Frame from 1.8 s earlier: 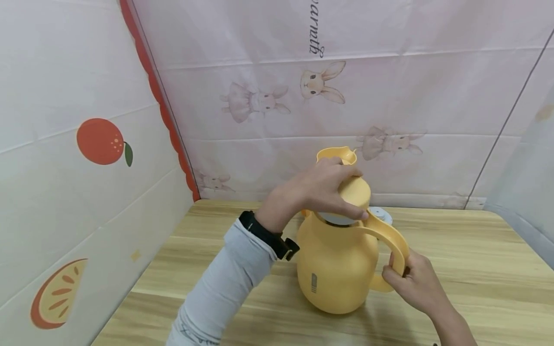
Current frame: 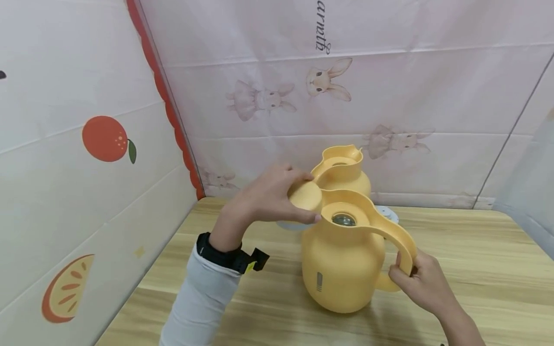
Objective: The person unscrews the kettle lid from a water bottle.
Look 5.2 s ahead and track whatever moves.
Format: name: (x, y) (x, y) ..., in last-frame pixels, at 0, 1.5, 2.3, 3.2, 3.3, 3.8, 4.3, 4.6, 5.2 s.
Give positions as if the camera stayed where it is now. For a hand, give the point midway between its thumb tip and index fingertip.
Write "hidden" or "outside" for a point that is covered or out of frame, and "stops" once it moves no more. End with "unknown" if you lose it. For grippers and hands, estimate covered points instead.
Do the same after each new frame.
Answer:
yellow and white kettle lid: (299, 204) (279, 235) (275, 252) (272, 260) (271, 263) (273, 266) (274, 268) (275, 271) (279, 274)
left hand: (312, 200) (288, 233) (283, 248) (278, 254) (276, 255) (270, 259) (270, 265) (270, 267) (272, 271)

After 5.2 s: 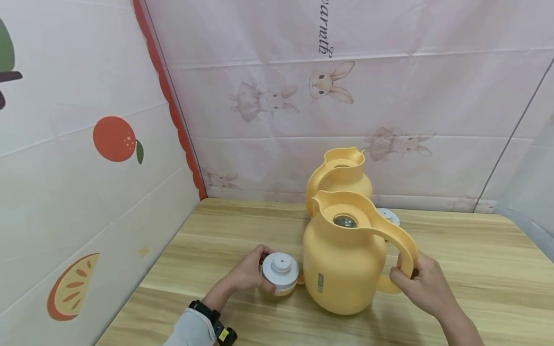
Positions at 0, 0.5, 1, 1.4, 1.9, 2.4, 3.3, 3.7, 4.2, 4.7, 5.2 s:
yellow thermos kettle: (345, 257) (344, 257) (345, 257) (342, 255) (326, 252) (301, 247) (272, 225) (267, 215) (263, 206) stops
yellow and white kettle lid: (280, 274) (280, 278) (281, 280) (278, 280) (265, 282) (246, 277) (229, 259) (225, 251) (224, 244) stops
left hand: (274, 270) (273, 278) (273, 280) (271, 281) (257, 283) (239, 280) (222, 263) (219, 255) (218, 246) (217, 244) (222, 241)
right hand: (391, 271) (391, 271) (391, 271) (386, 271) (367, 267) (336, 264) (292, 235) (283, 225) (275, 214) (273, 211) (289, 225)

